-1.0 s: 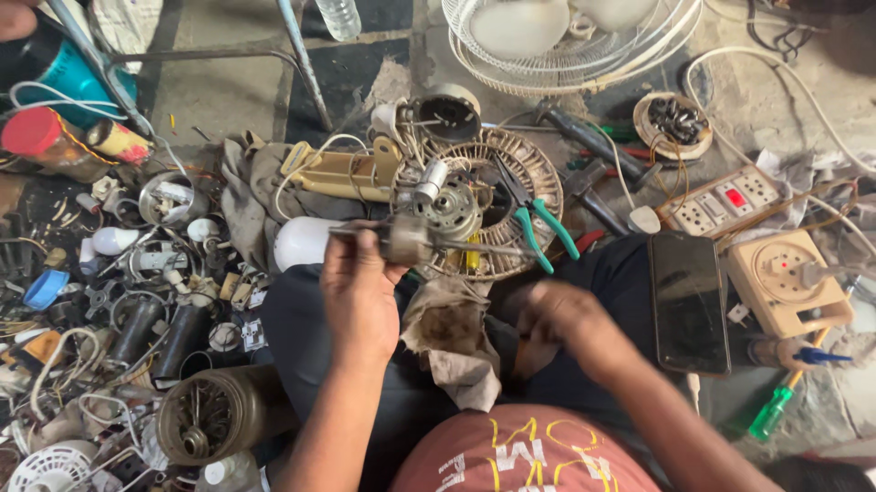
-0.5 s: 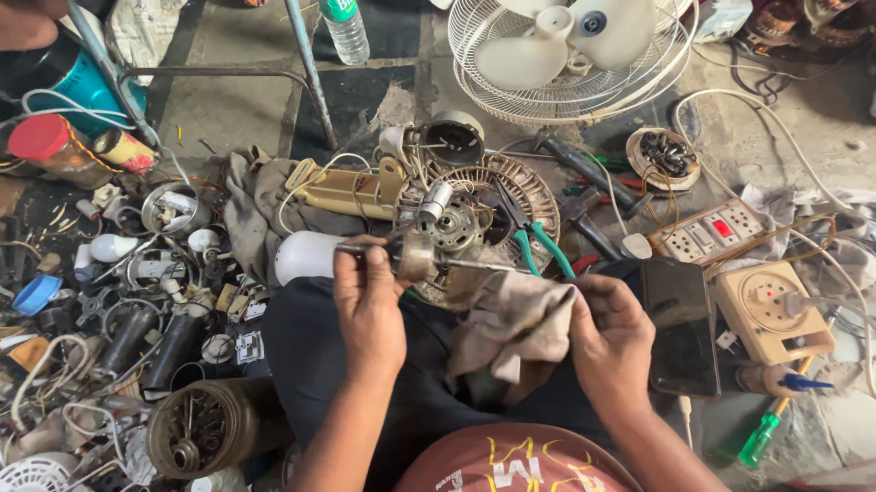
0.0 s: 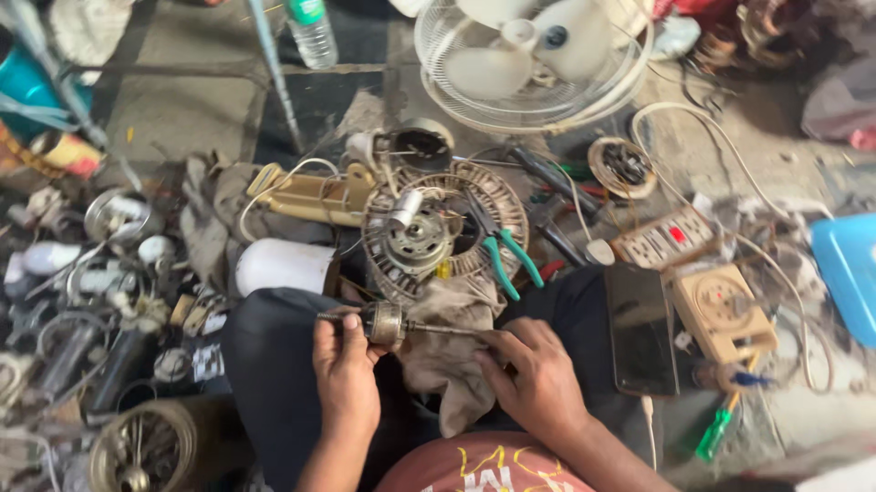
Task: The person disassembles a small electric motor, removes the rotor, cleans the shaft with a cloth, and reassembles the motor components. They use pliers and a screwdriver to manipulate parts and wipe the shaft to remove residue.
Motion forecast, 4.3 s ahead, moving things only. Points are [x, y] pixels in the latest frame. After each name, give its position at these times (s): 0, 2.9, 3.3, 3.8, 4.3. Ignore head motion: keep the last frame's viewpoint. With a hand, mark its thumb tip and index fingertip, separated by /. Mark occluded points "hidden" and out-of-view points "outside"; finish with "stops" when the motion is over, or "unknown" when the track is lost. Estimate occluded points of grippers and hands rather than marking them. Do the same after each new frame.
metal motor rotor with shaft: [389, 324] hidden hidden [461, 296] [372, 310]
dirty beige cleaning cloth: [452, 348] [433, 375] stops
left hand: [355, 318]/[364, 316] outside [47, 400]/[30, 414] [467, 367]/[480, 327] [340, 308]/[344, 285]

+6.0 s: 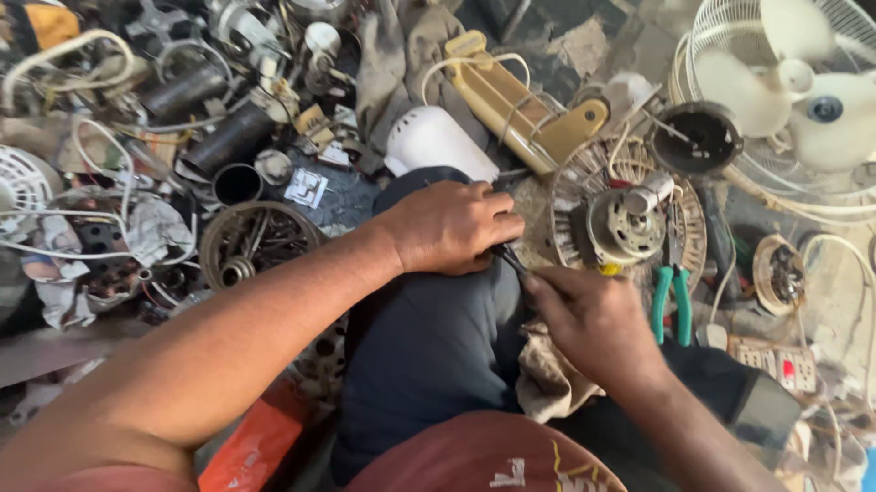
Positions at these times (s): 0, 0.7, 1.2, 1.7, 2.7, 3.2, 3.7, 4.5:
metal motor rotor with shaft: [502, 253] [489, 267] [491, 267] [486, 257] [486, 260] [490, 254] [478, 257] [483, 258]
left hand: [483, 259]/[502, 232] [474, 266]/[492, 235] [484, 245]/[493, 234] [477, 260]/[491, 230] [479, 257]/[491, 229] [468, 256]/[504, 215] [475, 253]/[485, 228] [478, 258]/[493, 228]
right hand: [525, 281]/[530, 269] [526, 311]/[526, 303] [518, 303]/[513, 324] [509, 286]/[513, 280] [513, 287]/[510, 318] [520, 292]/[523, 283] [513, 299]/[514, 301] [510, 291]/[496, 304]

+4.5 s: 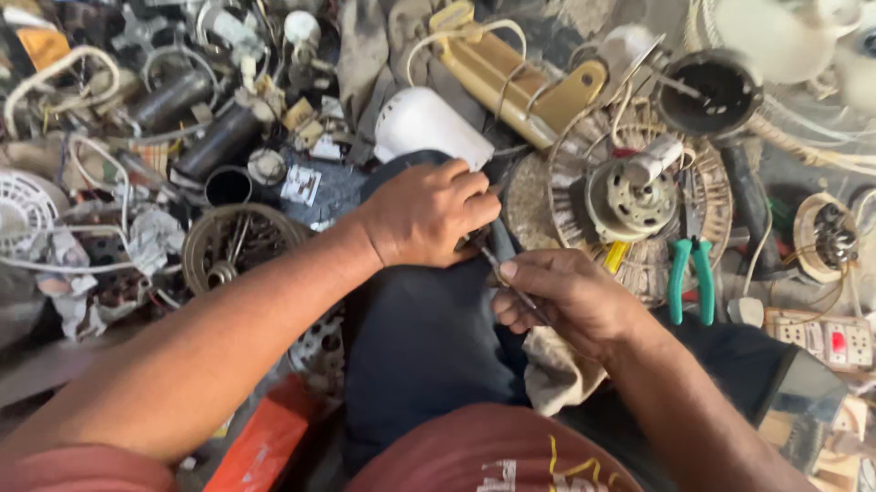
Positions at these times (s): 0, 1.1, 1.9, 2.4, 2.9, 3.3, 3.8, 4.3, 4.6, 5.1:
left hand: [475, 244]/[487, 212] [478, 251]/[486, 210] [481, 240]/[487, 205] [479, 242]/[490, 205] [475, 222]/[502, 197] [476, 236]/[489, 206] [474, 230]/[488, 212] [472, 229]/[482, 215] [480, 242]/[490, 215] [479, 237]/[487, 203]
right hand: [511, 276]/[500, 291] [504, 270]/[510, 265] [510, 266]/[517, 256] [503, 267]/[504, 283] [511, 276]/[514, 264] [532, 298]/[540, 285] [527, 291]/[524, 290] [511, 278]/[511, 301] [522, 284]/[527, 278] [516, 268]/[518, 272]

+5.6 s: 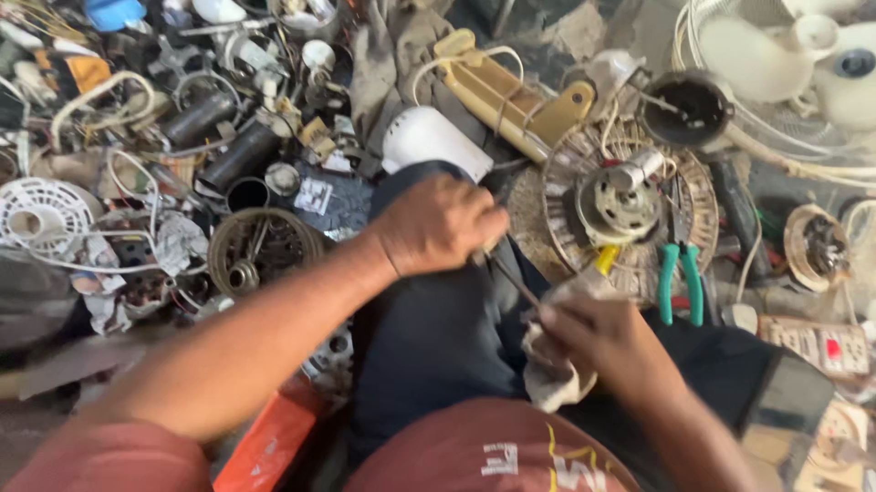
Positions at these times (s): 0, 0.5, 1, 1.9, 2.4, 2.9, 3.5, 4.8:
metal motor rotor with shaft: [490, 257] [477, 247] [476, 250] [482, 253] [473, 243] [531, 249] [576, 300] [564, 307]
left hand: [484, 229]/[488, 219] [477, 231]/[490, 218] [478, 230]/[487, 220] [466, 236]/[488, 214] [464, 235]/[479, 218] [524, 263]/[522, 224] [603, 353]/[597, 302] [580, 334]/[575, 268]
right hand: [546, 315]/[538, 324] [527, 291]/[516, 316] [505, 270]/[497, 296] [512, 281]/[514, 290] [498, 274]/[512, 273] [586, 341]/[602, 304] [680, 271]/[666, 266] [651, 297]/[646, 280]

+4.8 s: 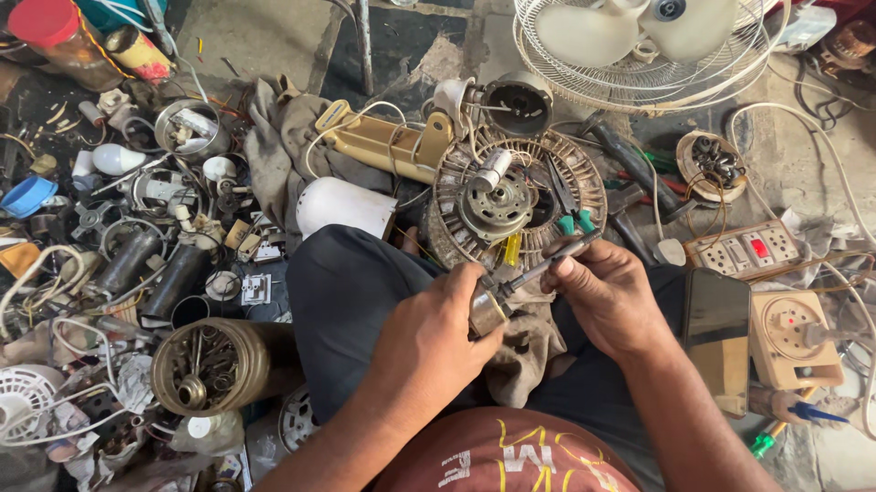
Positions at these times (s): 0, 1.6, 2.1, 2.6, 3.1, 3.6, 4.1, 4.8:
metal motor rotor with shaft: [489, 306] [450, 260] [458, 272] [453, 272] [475, 278] [474, 282] [479, 282] [491, 294]
left hand: [505, 326]/[477, 271] [460, 275]/[435, 235] [471, 288]/[445, 247] [465, 289]/[439, 236] [471, 312]/[461, 239] [463, 313]/[460, 241] [498, 301]/[471, 244] [517, 316]/[508, 314]
right hand: [560, 269]/[553, 256] outside unknown

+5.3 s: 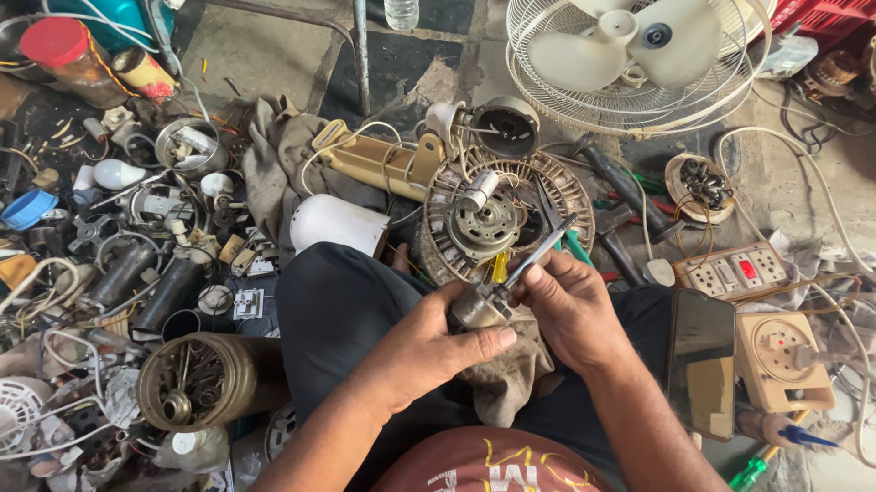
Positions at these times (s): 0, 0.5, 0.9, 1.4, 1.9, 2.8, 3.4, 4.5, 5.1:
metal motor rotor with shaft: [482, 305] [483, 302] [476, 298] [480, 308] [480, 313] [487, 304] [483, 297] [509, 320] [508, 326]
left hand: [508, 334]/[504, 300] [506, 334]/[476, 282] [480, 323]/[461, 263] [461, 329]/[475, 264] [458, 332]/[476, 276] [493, 324]/[487, 269] [488, 314]/[476, 266] [486, 277]/[486, 273] [489, 264]/[496, 267]
right hand: [530, 276]/[514, 268] [529, 272]/[509, 271] [559, 256]/[553, 229] [519, 305]/[514, 277] [521, 312]/[519, 287] [527, 296]/[523, 284] [562, 280]/[543, 260] [511, 337]/[500, 302] [507, 351]/[506, 299]

